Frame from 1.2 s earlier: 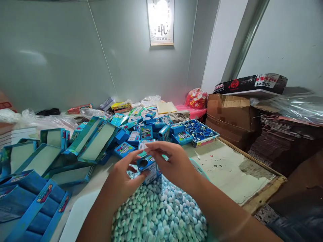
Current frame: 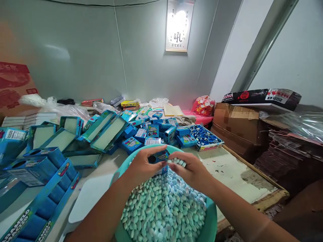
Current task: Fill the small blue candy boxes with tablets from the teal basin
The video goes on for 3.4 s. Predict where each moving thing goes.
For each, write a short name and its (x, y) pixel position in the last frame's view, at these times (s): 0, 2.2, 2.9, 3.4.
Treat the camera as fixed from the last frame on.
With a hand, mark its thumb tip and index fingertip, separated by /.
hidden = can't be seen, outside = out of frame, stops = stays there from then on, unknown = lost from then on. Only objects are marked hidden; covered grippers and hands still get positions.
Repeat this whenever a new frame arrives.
small blue candy box: (159, 162) hidden (153, 162) (152, 160)
right hand: (169, 163)/(168, 165) (154, 146)/(144, 145) (154, 154)/(151, 161) (156, 154)/(150, 155)

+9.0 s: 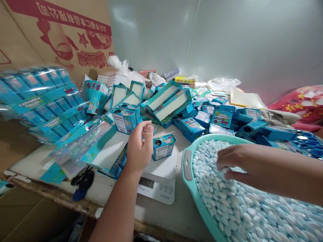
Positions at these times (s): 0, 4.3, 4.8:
small blue candy box: (164, 147) (168, 145) (128, 122)
left hand: (151, 126)/(152, 122) (166, 146)/(158, 146) (131, 127)/(113, 128)

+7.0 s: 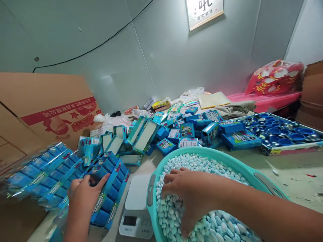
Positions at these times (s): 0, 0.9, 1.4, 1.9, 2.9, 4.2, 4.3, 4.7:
small blue candy box: (166, 147) (165, 147) (165, 148) (145, 153) (194, 156) (198, 163) (196, 163) (183, 147)
left hand: (110, 176)/(97, 185) (161, 144)/(156, 141) (163, 145)/(156, 146) (145, 160)/(142, 155) (196, 147)/(193, 135) (190, 161)/(192, 137) (184, 160)/(187, 136) (182, 148)/(179, 138)
right hand: outside/(162, 201) (194, 197)/(183, 187) (176, 167)/(181, 168) (173, 180)/(180, 168) outside/(181, 195) (198, 239)/(178, 190) (196, 239)/(178, 192) (195, 239)/(177, 189)

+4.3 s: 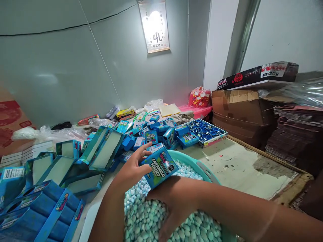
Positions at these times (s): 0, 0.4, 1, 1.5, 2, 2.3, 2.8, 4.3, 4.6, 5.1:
small blue candy box: (160, 167) (148, 154) (153, 164) (158, 163) (157, 170) (155, 168) (157, 171) (159, 176) (159, 175) (153, 177)
handful of pale blue tablets: hidden hidden hidden hidden (156, 203) (159, 191) (175, 174) (155, 161) (153, 158) (154, 159)
left hand: (149, 167)/(151, 144) (147, 155)/(144, 147) (153, 163)/(156, 147) (168, 158)/(160, 146) (157, 150)/(160, 149) (157, 149)/(158, 158) (168, 166)/(163, 153) (167, 174)/(160, 171) (168, 172)/(161, 162) (145, 174)/(154, 157)
right hand: outside/(146, 204) outside/(145, 201) outside/(148, 202) outside/(139, 207) (154, 219)/(149, 204) (156, 203)/(151, 200) (165, 163)/(169, 167) (149, 147)/(152, 152) (146, 144)/(152, 152) (154, 133)/(152, 148)

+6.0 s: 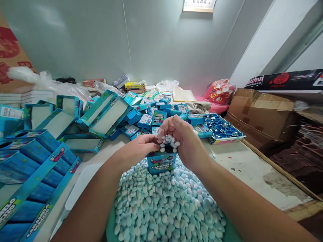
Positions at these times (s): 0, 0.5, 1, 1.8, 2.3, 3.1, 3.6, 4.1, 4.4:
small blue candy box: (161, 160) (161, 161) (161, 161) (162, 160) (163, 160) (166, 158) (166, 158) (165, 157) (167, 155)
left hand: (163, 147)/(167, 143) (166, 140)/(174, 145) (164, 150)/(169, 145) (167, 145)/(166, 147) (162, 149)/(167, 148) (167, 145)/(172, 131) (157, 144)/(166, 145) (167, 154)/(169, 136) (176, 158)/(176, 143)
right hand: (171, 115)/(165, 131) (144, 141)/(154, 137) (153, 165)/(149, 143) (169, 137)/(169, 136) (169, 142)/(167, 145) (177, 144)/(169, 145) (177, 142)/(171, 142) (182, 154)/(178, 155) (163, 208)/(166, 167)

